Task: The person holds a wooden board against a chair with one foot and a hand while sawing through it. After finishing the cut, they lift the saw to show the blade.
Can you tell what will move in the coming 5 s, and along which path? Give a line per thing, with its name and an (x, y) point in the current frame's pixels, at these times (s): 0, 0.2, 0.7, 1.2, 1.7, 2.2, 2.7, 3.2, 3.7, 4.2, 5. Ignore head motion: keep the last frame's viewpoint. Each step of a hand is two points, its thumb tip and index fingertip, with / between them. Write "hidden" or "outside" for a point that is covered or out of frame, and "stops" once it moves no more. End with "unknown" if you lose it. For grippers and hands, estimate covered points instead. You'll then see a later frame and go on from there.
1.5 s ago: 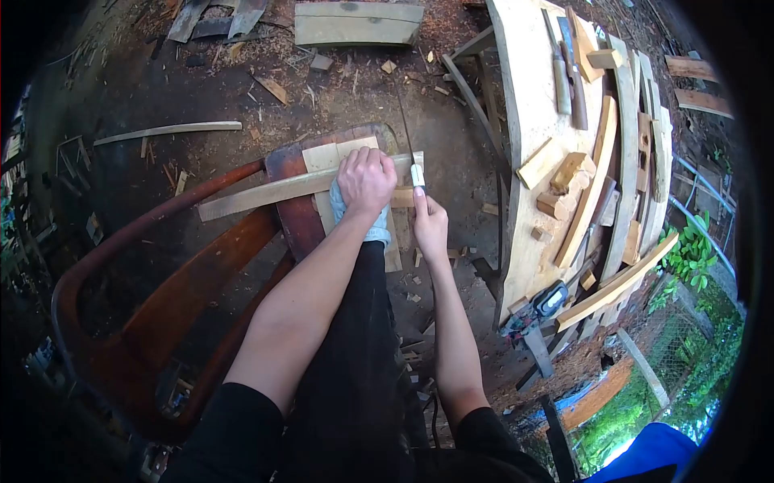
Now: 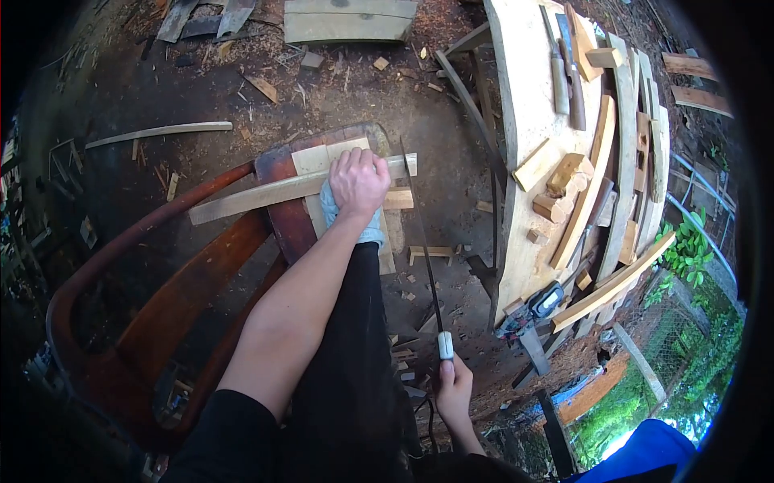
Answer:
hand saw with white and dark handle: (443, 333) (420, 228) (436, 324) (412, 189) (430, 295) (429, 285) (430, 285) (428, 277) (429, 276) (427, 266) (432, 291)
right hand: (439, 360)/(435, 370) (420, 256)/(416, 269) (435, 350)/(431, 362) (412, 214)/(408, 233) (428, 324)/(427, 337) (426, 312)/(427, 329) (425, 312)/(428, 327) (422, 315)/(423, 323) (425, 314)/(427, 323) (427, 308)/(423, 323) (436, 337)/(428, 353)

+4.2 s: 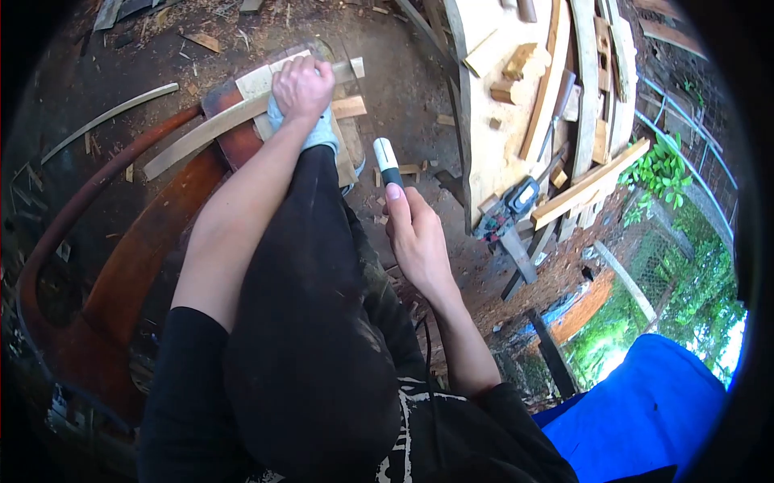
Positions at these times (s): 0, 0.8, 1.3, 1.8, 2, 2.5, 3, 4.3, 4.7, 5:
hand saw with white and dark handle: (382, 145) (392, 170) (353, 67) (354, 69) (371, 117) (362, 82) (392, 149) (356, 77) (410, 203) (354, 73)
right hand: (389, 187)/(390, 212) (405, 218)/(400, 242) (356, 85)/(364, 115) (361, 90)/(363, 127) (380, 154)/(382, 190) (369, 103)/(374, 133) (401, 191)/(399, 220) (361, 102)/(359, 134) (420, 229)/(415, 258) (356, 90)/(358, 117)

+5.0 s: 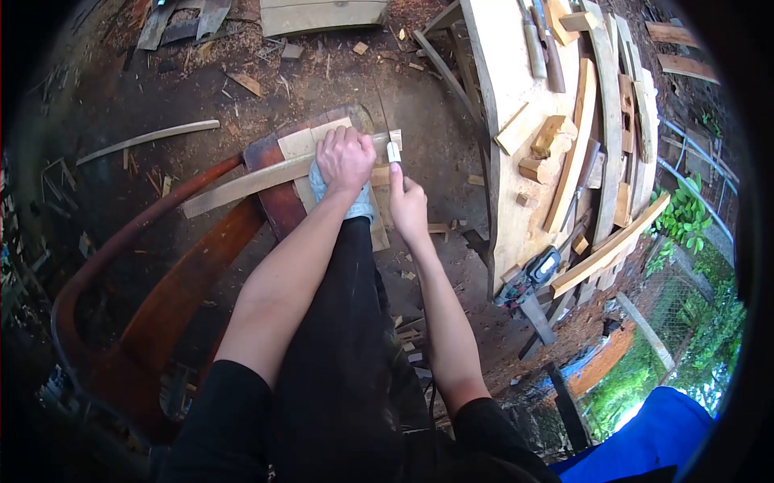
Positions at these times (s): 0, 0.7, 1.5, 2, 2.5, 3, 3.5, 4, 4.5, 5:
hand saw with white and dark handle: (392, 147) (390, 141) (390, 135) (442, 298) (391, 137) (434, 266) (408, 204) (400, 195) (456, 303) (396, 152)
right hand: (393, 166)/(394, 190) (392, 166)/(394, 184) (395, 150)/(395, 178) (446, 331)/(440, 351) (397, 149)/(395, 184) (442, 298)/(436, 322) (413, 236)/(411, 257) (400, 215)/(401, 228) (461, 332)/(450, 353) (409, 175)/(408, 216)

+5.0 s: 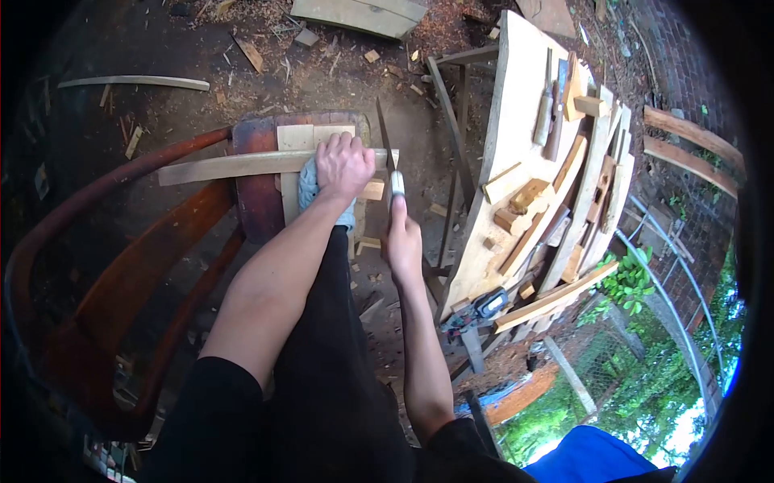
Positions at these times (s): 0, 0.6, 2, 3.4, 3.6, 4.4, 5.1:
hand saw with white and dark handle: (397, 176) (390, 159) (391, 166) (390, 166) (404, 208) (420, 281) (412, 284)
right hand: (404, 202)/(390, 238) (398, 168)/(387, 207) (397, 184)/(383, 216) (395, 180)/(384, 219) (414, 236)/(401, 276) (433, 311)/(415, 342) (416, 318)/(401, 343)

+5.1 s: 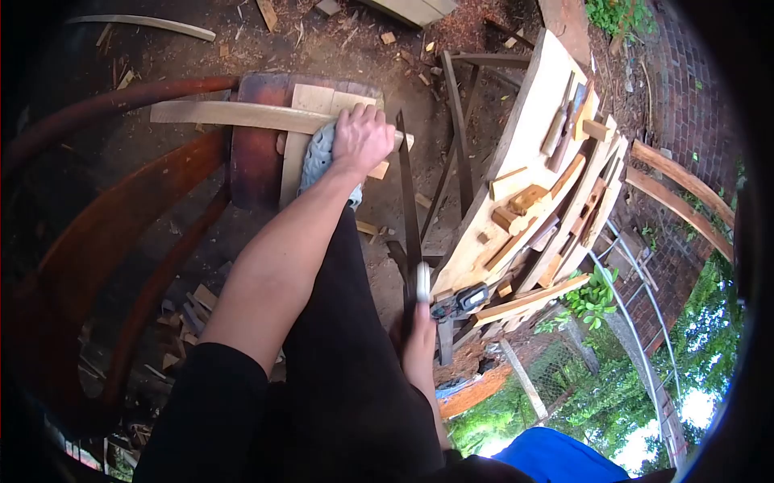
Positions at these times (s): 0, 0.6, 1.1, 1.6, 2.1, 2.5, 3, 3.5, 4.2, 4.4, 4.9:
hand saw with white and dark handle: (422, 267) (415, 217) (409, 155) (412, 175) (406, 306) (406, 184) (396, 171) (392, 290) (406, 156) (406, 155) (392, 165)
long curved pale wooden board: (284, 118) (285, 119) (290, 119) (290, 119) (294, 119) (305, 117) (313, 123) (319, 123) (321, 124) (322, 121) (318, 118)
right hand: (425, 301)/(404, 326) (417, 249)/(398, 280) (411, 176)/(393, 205) (413, 200)/(395, 230) (408, 332)/(392, 351) (399, 216)/(387, 231) (392, 188)/(379, 199) (389, 313)/(381, 318) (402, 177)/(379, 188) (401, 176)/(381, 189) (386, 183)/(371, 196)

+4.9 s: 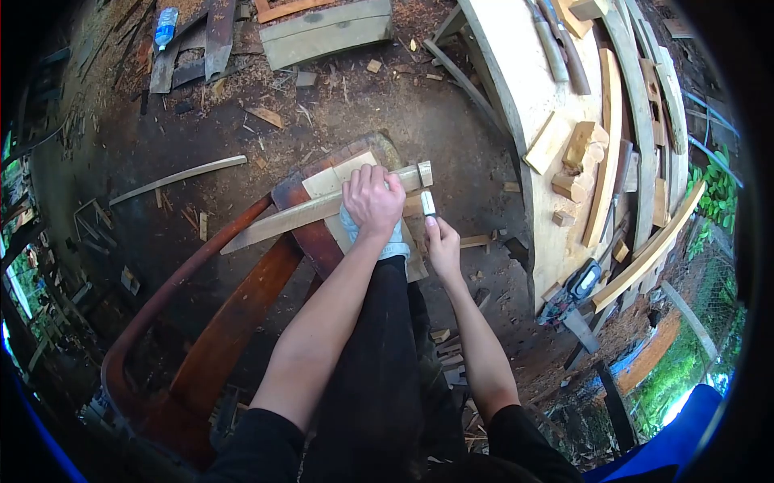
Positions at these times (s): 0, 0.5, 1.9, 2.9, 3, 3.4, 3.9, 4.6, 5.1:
hand saw with white and dark handle: (426, 196) (424, 192) (446, 259) (426, 196) (427, 198) (454, 303) (428, 188) (434, 224) (456, 234)
right hand: (426, 218)/(425, 233) (422, 211)/(427, 230) (446, 286)/(447, 303) (428, 219)/(428, 245) (431, 222)/(431, 246) (454, 331)/(451, 343) (435, 213)/(434, 242) (438, 248)/(436, 269) (457, 257)/(452, 280)

